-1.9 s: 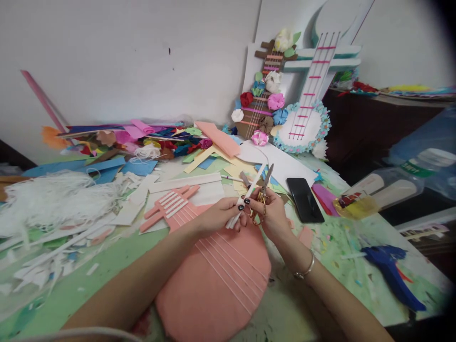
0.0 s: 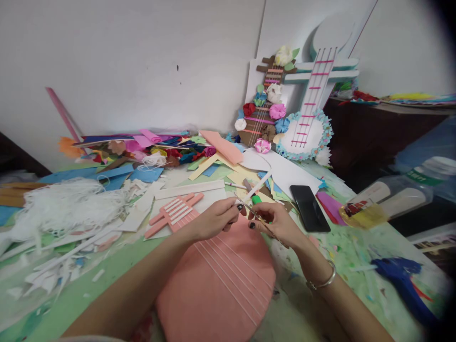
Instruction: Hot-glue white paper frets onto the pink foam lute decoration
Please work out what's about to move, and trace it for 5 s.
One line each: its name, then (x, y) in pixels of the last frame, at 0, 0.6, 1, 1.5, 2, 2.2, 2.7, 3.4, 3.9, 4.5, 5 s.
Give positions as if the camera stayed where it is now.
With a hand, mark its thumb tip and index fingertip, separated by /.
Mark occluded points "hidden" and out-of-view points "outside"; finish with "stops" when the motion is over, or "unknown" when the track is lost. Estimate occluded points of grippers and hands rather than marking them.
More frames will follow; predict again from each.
gold-handled scissors: (254, 215) (253, 215) (252, 215) (251, 216) (250, 214) (250, 214) (251, 214) (264, 198) (272, 195) (271, 202) (267, 202)
white paper strip: (254, 189) (254, 190) (254, 190) (253, 190) (254, 190) (253, 190) (248, 189) hidden hidden (234, 193) (253, 224)
left hand: (241, 209)/(243, 215) (241, 208)/(242, 217) (241, 209)/(242, 216) (239, 208)/(241, 216) (239, 206)/(241, 217) (239, 206)/(240, 217) (239, 205)/(240, 216) (232, 197)/(230, 205) (238, 179)/(238, 176) (248, 197)/(246, 196) (249, 224)/(251, 231)
right hand: (247, 226)/(252, 223) (246, 226)/(251, 225) (245, 226)/(250, 225) (243, 226)/(260, 228) (243, 224)/(263, 226) (242, 225)/(263, 226) (244, 224)/(267, 224) (255, 202)/(267, 212) (263, 194)/(270, 207) (262, 197)/(259, 196) (254, 212)/(260, 203)

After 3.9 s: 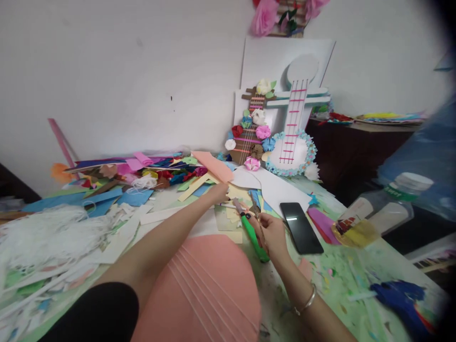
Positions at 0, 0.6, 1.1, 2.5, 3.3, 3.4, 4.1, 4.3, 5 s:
gold-handled scissors: (256, 216) (254, 225) (247, 226) (253, 225) (254, 222) (254, 221) (248, 223) (240, 242) (233, 246)
white paper strip: hidden (214, 216) (233, 250) (227, 247) (227, 248) (226, 249) (215, 228) (209, 224) (213, 230)
left hand: (227, 198)/(227, 195) (228, 221)/(227, 219) (229, 251)/(233, 259) (235, 244)/(235, 248) (237, 246)/(235, 249) (238, 245)/(235, 250) (225, 233)/(226, 240) (219, 227)/(221, 234) (221, 235)/(222, 244)
right hand: (247, 215)/(256, 229) (243, 220)/(242, 218) (234, 237)/(243, 226) (236, 233)/(247, 221) (237, 232)/(247, 222) (236, 233)/(247, 222) (238, 231)/(242, 228) (227, 251)/(240, 247) (221, 252)/(225, 245)

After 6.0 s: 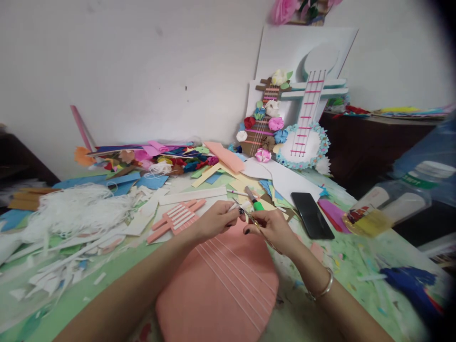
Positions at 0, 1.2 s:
gold-handled scissors: (251, 219) (265, 212)
pink foam lute: (217, 278) (205, 289)
left hand: (244, 210)/(243, 220) (160, 228)/(148, 247)

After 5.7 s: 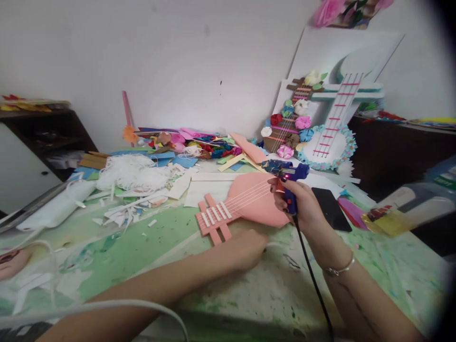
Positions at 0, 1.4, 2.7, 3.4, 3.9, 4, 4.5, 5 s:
blue hot glue gun: (288, 177) (290, 189) (291, 189) (291, 189) (291, 189) (291, 190) (294, 191) (258, 193)
white paper strip: hidden (269, 245) (269, 245) (269, 245) (269, 245) (269, 245) (263, 231) (235, 194)
left hand: (264, 245)/(262, 240) (260, 259)/(252, 238) (265, 256)/(255, 216) (263, 253)/(257, 218) (266, 254)/(258, 220) (265, 254)/(255, 224) (260, 241)/(253, 216) (236, 207)/(225, 189)
right hand: (281, 182)/(274, 184) (285, 191)/(277, 193) (285, 192)/(278, 194) (284, 192)/(278, 195) (284, 192)/(278, 195) (284, 193)/(278, 196) (275, 200)/(282, 201) (241, 199)/(248, 198)

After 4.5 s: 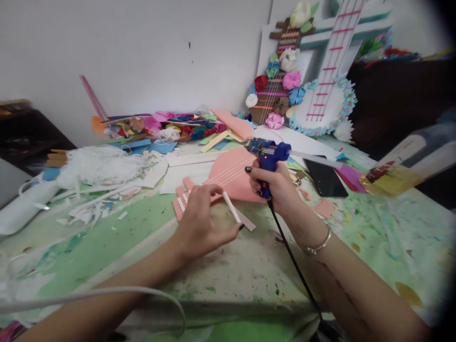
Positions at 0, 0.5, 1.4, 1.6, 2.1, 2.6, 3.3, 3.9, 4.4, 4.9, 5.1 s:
blue hot glue gun: (269, 157) (225, 165) (227, 170) (227, 170) (228, 168) (230, 168) (232, 169) (251, 172) (247, 176) stops
white paper strip: (232, 208) (190, 168) (192, 182) (193, 185) (194, 188) (195, 192) (197, 194) (193, 182) stops
left hand: (236, 220)/(226, 193) (200, 185)/(188, 166) (202, 202)/(194, 164) (203, 204)/(199, 166) (205, 210)/(201, 169) (204, 211)/(204, 173) (208, 211)/(205, 175) (201, 205)/(203, 166) stops
right hand: (248, 170)/(257, 172) (202, 174)/(217, 173) (202, 190)/(215, 182) (201, 190)/(216, 182) (202, 188)/(212, 180) (204, 184)/(215, 178) (208, 181)/(220, 176) (239, 184)/(239, 190) (233, 187)/(241, 199) stops

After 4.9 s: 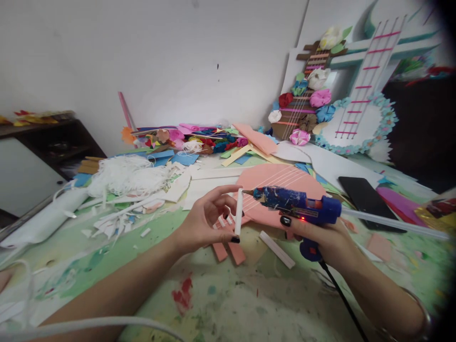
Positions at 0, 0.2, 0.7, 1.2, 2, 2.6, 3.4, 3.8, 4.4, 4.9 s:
blue hot glue gun: (300, 207) (299, 210) (302, 204) (302, 203) (300, 212) (302, 210) (300, 220) (300, 221) (301, 219) (298, 215)
white paper strip: (239, 213) (238, 212) (238, 214) (237, 212) (235, 208) stops
left hand: (241, 239)/(243, 189) (239, 239)/(240, 188) (238, 243)/(244, 190) (236, 242)/(241, 189) (234, 238)/(238, 186) stops
right hand: (283, 220)/(290, 232) (283, 223)/(291, 235) (288, 218)/(289, 225) (290, 218)/(290, 232) (287, 231)/(285, 237) (289, 228)/(289, 237) (288, 243)/(285, 242) (289, 245)/(284, 242) (288, 242)/(287, 244) (288, 236)/(287, 241)

